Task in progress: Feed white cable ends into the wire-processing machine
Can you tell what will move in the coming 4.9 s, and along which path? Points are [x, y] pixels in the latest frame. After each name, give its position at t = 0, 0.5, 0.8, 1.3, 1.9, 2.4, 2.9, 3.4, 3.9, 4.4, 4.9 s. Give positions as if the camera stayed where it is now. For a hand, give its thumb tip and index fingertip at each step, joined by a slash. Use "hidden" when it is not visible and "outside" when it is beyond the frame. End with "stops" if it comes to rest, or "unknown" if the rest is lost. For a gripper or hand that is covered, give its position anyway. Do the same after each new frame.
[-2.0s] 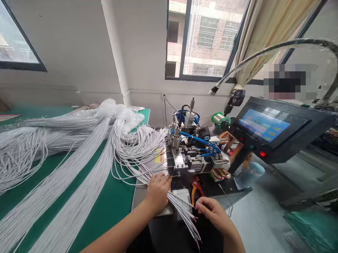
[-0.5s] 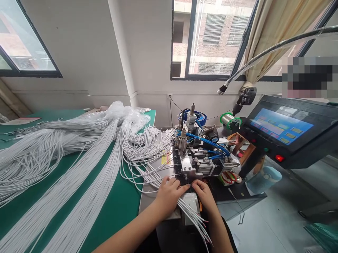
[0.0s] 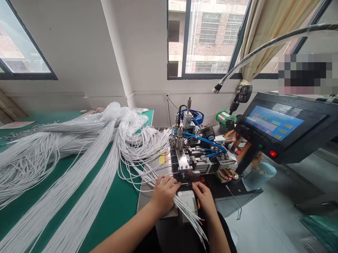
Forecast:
single white cable: hidden hidden [185, 200] [186, 189] [186, 186] [185, 183] [185, 183] [184, 183] hidden hidden hidden
single white cable: hidden hidden hidden hidden hidden hidden hidden hidden [192, 210] [191, 211] [188, 190]
left hand: [174, 188]/[181, 184] [173, 188]/[179, 187] [173, 187]/[178, 181] [180, 189]/[181, 190] [179, 189]/[184, 188] [176, 188]/[184, 183] [175, 190]/[187, 183] [176, 189]/[186, 182] [171, 188]/[177, 177] [176, 190]/[185, 186] [179, 193]/[184, 195]
right hand: [193, 184]/[193, 190] [192, 215]/[194, 218] [195, 205]/[195, 211] [194, 187]/[194, 190] [192, 181]/[192, 186] [189, 181]/[192, 188] [190, 181]/[193, 188] [190, 181]/[192, 189] [203, 209]/[203, 217] [200, 218]/[202, 225] [200, 188]/[199, 194]

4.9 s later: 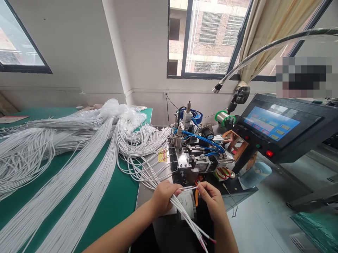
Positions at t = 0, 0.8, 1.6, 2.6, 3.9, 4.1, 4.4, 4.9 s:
bunch of white cables: [172, 199] [169, 193] [173, 198] [173, 196] [163, 194] [158, 194] [160, 195] [161, 196]
single white cable: [187, 188] [183, 182] [185, 183] [183, 181] hidden hidden hidden hidden
left hand: [178, 191]/[183, 193] [178, 186]/[170, 196] [178, 187]/[177, 190] [172, 183]/[180, 181] [168, 179]/[174, 176] [165, 178]/[168, 186] [165, 179]/[166, 189] [165, 181]/[166, 189]
right hand: [199, 186]/[198, 192] [196, 184]/[196, 192] [193, 178]/[190, 178] [189, 179]/[189, 184] [187, 189]/[188, 197] [175, 197]/[174, 201] [171, 199]/[169, 185] [168, 205]/[167, 184]

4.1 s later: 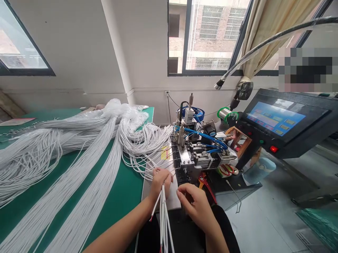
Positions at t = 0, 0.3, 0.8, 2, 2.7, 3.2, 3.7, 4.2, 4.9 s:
left hand: [168, 174]/[172, 182] [169, 175]/[170, 185] [169, 177]/[170, 185] [170, 177]/[171, 186] [171, 177]/[172, 186] [171, 177]/[171, 186] [172, 178]/[172, 185] [171, 179]/[170, 187] [172, 181]/[171, 188]
right hand: [179, 192]/[178, 196] [175, 194]/[173, 182] [173, 201]/[170, 181] [179, 201]/[172, 188] [180, 200]/[172, 188] [180, 199]/[172, 188] [177, 188]/[178, 196] [173, 183]/[178, 195] [172, 186]/[177, 197]

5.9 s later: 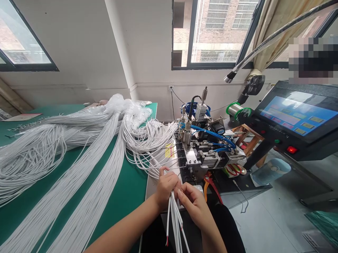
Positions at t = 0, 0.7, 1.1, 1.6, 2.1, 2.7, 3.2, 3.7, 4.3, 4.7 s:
bunch of white cables: [172, 195] [172, 195] [172, 196] [172, 195] [173, 195] [172, 196] [172, 196] [172, 195] [173, 196] [181, 202]
left hand: [177, 179]/[177, 189] [177, 180]/[177, 189] [177, 180]/[177, 189] [178, 180]/[177, 189] [179, 183]/[177, 190] [179, 183]/[177, 190] [179, 183]/[177, 190] [178, 180]/[177, 189] [179, 180]/[177, 190] [187, 190]/[192, 184]
right hand: [179, 191]/[182, 200] [180, 192]/[182, 201] [180, 192]/[182, 201] [180, 191]/[182, 200] [178, 187]/[181, 199] [180, 189]/[182, 200] [179, 190]/[182, 201] [180, 190]/[181, 202] [184, 223]/[181, 209] [203, 188]/[200, 184]

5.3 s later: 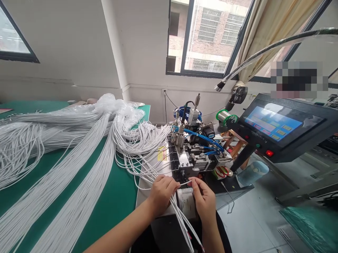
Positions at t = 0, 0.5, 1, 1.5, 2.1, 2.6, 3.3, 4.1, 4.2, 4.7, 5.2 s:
bunch of white cables: [173, 200] [173, 195] [172, 197] [173, 197] [174, 196] [172, 196] [157, 190] [163, 191] stops
left hand: [177, 184]/[177, 189] [175, 181]/[181, 182] [173, 182]/[180, 183] [173, 182]/[179, 181] [174, 181]/[178, 182] [168, 186]/[172, 185] [161, 176]/[170, 173] [162, 178]/[172, 178] stops
right hand: [194, 181]/[189, 180] [192, 180]/[186, 180] [189, 180]/[186, 181] [188, 178]/[189, 183] [187, 178]/[191, 184] [188, 178]/[191, 184] [182, 192]/[176, 193] [177, 193]/[176, 193] [177, 193]/[175, 193] [178, 191]/[174, 191] [188, 190]/[182, 188]

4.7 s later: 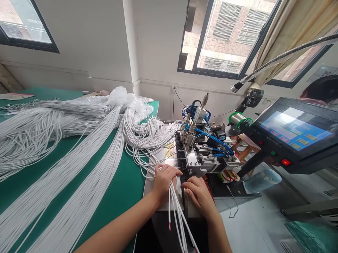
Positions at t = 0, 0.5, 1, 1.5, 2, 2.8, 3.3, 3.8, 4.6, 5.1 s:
bunch of white cables: [171, 187] [172, 188] [173, 188] [173, 188] [178, 192] [179, 203] [180, 194] stops
single white cable: hidden hidden hidden hidden hidden [197, 186] [192, 181] [192, 179] [191, 179] hidden
left hand: [172, 175]/[181, 176] [172, 175]/[181, 177] [173, 175]/[182, 177] [173, 177]/[183, 178] [180, 179]/[187, 179] [188, 191]/[191, 189] [185, 179]/[181, 186] [179, 179]/[189, 180] [177, 184]/[193, 179] [177, 180]/[184, 173]
right hand: [186, 189]/[181, 189] [196, 190]/[190, 187] [195, 189]/[189, 189] [193, 191]/[187, 189] [188, 208]/[181, 205] [209, 185]/[204, 183] [204, 181]/[198, 179] [198, 180]/[197, 182] [197, 178]/[198, 185] [210, 218]/[206, 210]

